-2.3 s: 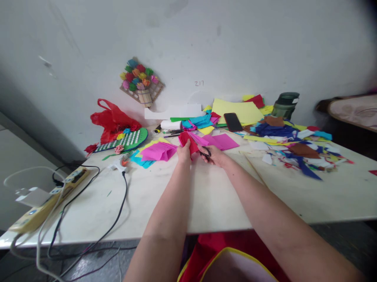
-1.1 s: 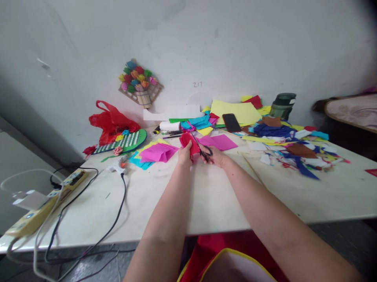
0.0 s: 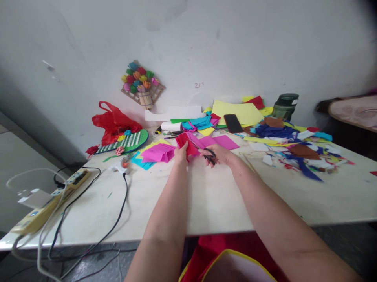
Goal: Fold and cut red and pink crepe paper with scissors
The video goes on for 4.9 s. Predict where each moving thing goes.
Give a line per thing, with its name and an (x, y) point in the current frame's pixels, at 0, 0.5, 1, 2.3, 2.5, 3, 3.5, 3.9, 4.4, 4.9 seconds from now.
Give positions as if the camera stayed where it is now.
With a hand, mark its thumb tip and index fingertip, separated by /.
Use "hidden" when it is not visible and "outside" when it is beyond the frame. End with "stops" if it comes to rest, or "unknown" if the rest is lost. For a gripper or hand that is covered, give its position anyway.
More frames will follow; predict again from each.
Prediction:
red crepe paper square: (186, 143) (189, 143) (191, 142) (191, 141) (192, 142) (190, 142) (192, 142) stops
left hand: (189, 141)/(187, 142) (192, 141)/(191, 142) (194, 140)/(193, 144) (195, 139)/(193, 143) (195, 140)/(194, 143) (194, 139)/(193, 144) (196, 139)/(195, 143) stops
right hand: (200, 151)/(201, 157) (203, 147)/(202, 155) (202, 145)/(202, 153) (200, 144)/(202, 152) (200, 144)/(202, 152) (199, 145)/(203, 152) (201, 143)/(202, 151) stops

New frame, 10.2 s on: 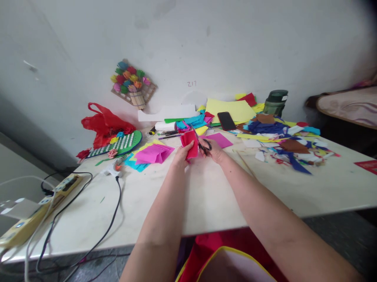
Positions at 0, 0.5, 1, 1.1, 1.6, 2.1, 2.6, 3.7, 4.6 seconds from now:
black-handled scissors: (202, 146) (202, 145) (203, 145) (203, 145) (202, 145) (202, 146) (201, 145) (205, 139) (217, 149)
red crepe paper square: (190, 143) (189, 143) (189, 143) (189, 143) (190, 144) (189, 144) (188, 144) (182, 144) (188, 143)
left hand: (194, 142)/(194, 143) (194, 141)/(194, 142) (193, 141)/(193, 142) (193, 141)/(193, 143) (194, 143)/(195, 144) (194, 143)/(194, 144) (193, 143)/(194, 144) (183, 141)/(182, 141) (192, 142)/(190, 141)
right hand: (198, 139)/(201, 147) (199, 138)/(200, 146) (197, 139)/(200, 146) (197, 140)/(200, 146) (200, 138)/(199, 144) (198, 140)/(200, 145) (199, 138)/(198, 145) (202, 139)/(204, 138) (194, 142)/(198, 150)

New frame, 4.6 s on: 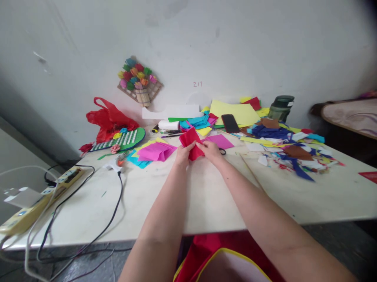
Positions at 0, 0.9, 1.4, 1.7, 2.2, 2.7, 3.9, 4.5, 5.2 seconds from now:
red crepe paper square: (191, 143) (196, 139) (196, 139) (197, 140) (198, 140) (197, 146) (204, 146) (211, 143) (220, 139)
pink crepe paper square: hidden (184, 136) (185, 136) (185, 136) (185, 136) (192, 134) (151, 141) (150, 153) (150, 153)
left hand: (196, 142)/(194, 141) (189, 142)/(182, 134) (187, 144)/(183, 134) (186, 141)/(186, 137) (192, 145)/(189, 143) (187, 147)/(188, 143) (156, 145)/(151, 138) (158, 143)/(148, 135) (207, 151)/(206, 150)
right hand: (198, 142)/(202, 150) (205, 139)/(210, 146) (205, 139)/(209, 146) (205, 139)/(209, 146) (205, 139)/(210, 146) (206, 140)/(210, 133) (208, 140)/(212, 145) (217, 136)/(218, 136) (229, 134)/(228, 132)

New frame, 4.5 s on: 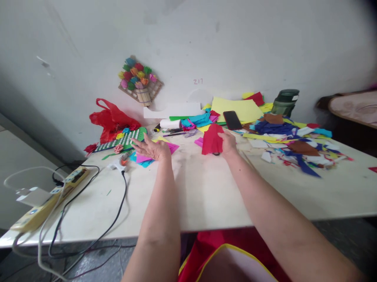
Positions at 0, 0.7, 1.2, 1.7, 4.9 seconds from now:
red crepe paper square: (213, 140) (221, 136) (223, 136) (208, 143) (191, 150)
pink crepe paper piece: (199, 142) (204, 141) (200, 144) (194, 145) (180, 151)
left hand: (160, 143)/(149, 135) (209, 149)/(208, 148) (200, 148)/(199, 146) (195, 151)/(197, 146) (182, 153)/(179, 141)
right hand: (218, 134)/(219, 134) (231, 131)/(230, 129) (231, 131)/(231, 129) (215, 135)/(213, 134) (193, 145)/(195, 144)

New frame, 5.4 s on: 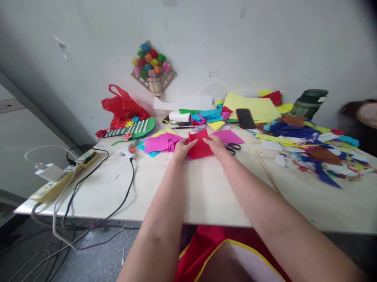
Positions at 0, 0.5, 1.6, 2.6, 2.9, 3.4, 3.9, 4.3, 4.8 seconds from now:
pink crepe paper piece: (190, 151) (192, 159) stops
left hand: (196, 141)/(195, 138) (194, 143)/(193, 139) (191, 146)/(189, 134) (191, 150)/(190, 138) (191, 152)/(190, 138) (189, 152)/(188, 136) (190, 151)/(188, 134) (190, 150)/(189, 139) (189, 151)/(188, 139)

